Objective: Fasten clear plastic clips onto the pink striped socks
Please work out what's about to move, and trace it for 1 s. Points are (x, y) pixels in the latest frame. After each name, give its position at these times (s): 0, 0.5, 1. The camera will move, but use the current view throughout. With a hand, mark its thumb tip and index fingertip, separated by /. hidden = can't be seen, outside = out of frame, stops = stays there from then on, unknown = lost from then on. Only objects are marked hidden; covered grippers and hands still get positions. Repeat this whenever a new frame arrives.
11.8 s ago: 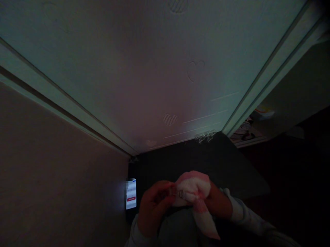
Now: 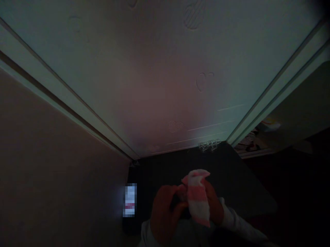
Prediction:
pink and white striped sock: (197, 194) (195, 213) (198, 214)
clear plastic clip: (181, 193) (179, 204) (172, 202)
left hand: (184, 201)/(182, 192) (176, 200)/(179, 216) (167, 198)/(173, 212)
right hand: (191, 185)/(184, 186) (190, 212)/(183, 196) (184, 209)/(177, 197)

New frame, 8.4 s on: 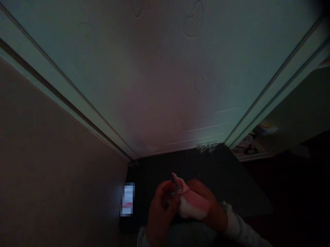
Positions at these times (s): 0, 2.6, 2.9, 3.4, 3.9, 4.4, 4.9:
pink and white striped sock: (192, 201) (194, 193) (187, 188) (180, 182) (183, 190) (181, 196) (183, 194)
clear plastic clip: (175, 188) (182, 193) (181, 192) (177, 194) (177, 189) (177, 184) (177, 180)
left hand: (177, 196)/(172, 183) (180, 206)/(180, 194) (183, 203)/(185, 192) (179, 198)/(179, 190) (178, 200)/(178, 191) (176, 193)/(176, 186) (179, 189)/(179, 179)
right hand: (181, 200)/(183, 201) (179, 180)/(178, 179) (187, 177)/(183, 185) (185, 174)/(183, 184) (184, 185)/(184, 191) (183, 193)/(176, 185) (180, 176)/(177, 182)

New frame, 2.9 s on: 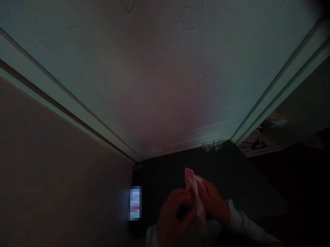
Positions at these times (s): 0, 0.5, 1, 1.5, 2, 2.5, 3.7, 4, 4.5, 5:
pink and white striped sock: (195, 193) (188, 186) (191, 196) (190, 203) (192, 199) hidden (193, 202) (195, 186) (191, 189) (186, 180)
clear plastic clip: (190, 199) (185, 201) (185, 195) (184, 190) (184, 185) (187, 197) (177, 188) (172, 194) (179, 199) (176, 194)
left hand: (193, 210)/(194, 199) (188, 205)/(187, 196) (187, 207)/(186, 197) (184, 200)/(184, 191) (187, 195)/(187, 185) (189, 207)/(186, 190) (176, 189)/(172, 180) (169, 183)/(168, 175) (184, 198)/(183, 189) (183, 195)/(180, 183)
right hand: (194, 182)/(191, 190) (192, 178)/(191, 189) (192, 190)/(192, 196) (192, 199)/(183, 191) (187, 180)/(185, 186) unknown

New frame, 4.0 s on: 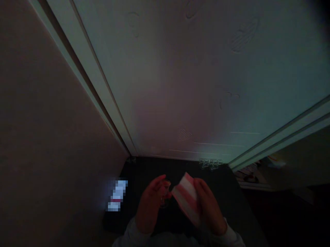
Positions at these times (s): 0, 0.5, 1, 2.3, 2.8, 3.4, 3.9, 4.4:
pink and white striped sock: (188, 198) (185, 198) (181, 188) (187, 197) (188, 200) (188, 199) (184, 194) (186, 197)
clear plastic clip: (165, 198) (170, 204) (168, 199) (175, 205) (176, 203) (178, 201) (175, 208) (172, 212)
left hand: (166, 186)/(164, 178) (175, 205)/(176, 196) (175, 203)/(175, 189) (177, 215)/(176, 203) (176, 214)/(175, 203) (180, 213)/(179, 200) (181, 215)/(181, 204) (181, 217)/(181, 206)
right hand: (195, 182)/(192, 184) (187, 199)/(182, 201) (180, 199)/(179, 191) (196, 198)/(191, 190) (196, 199)/(189, 200) (188, 202)/(187, 191) (183, 201)/(186, 188) (183, 202)/(185, 191)

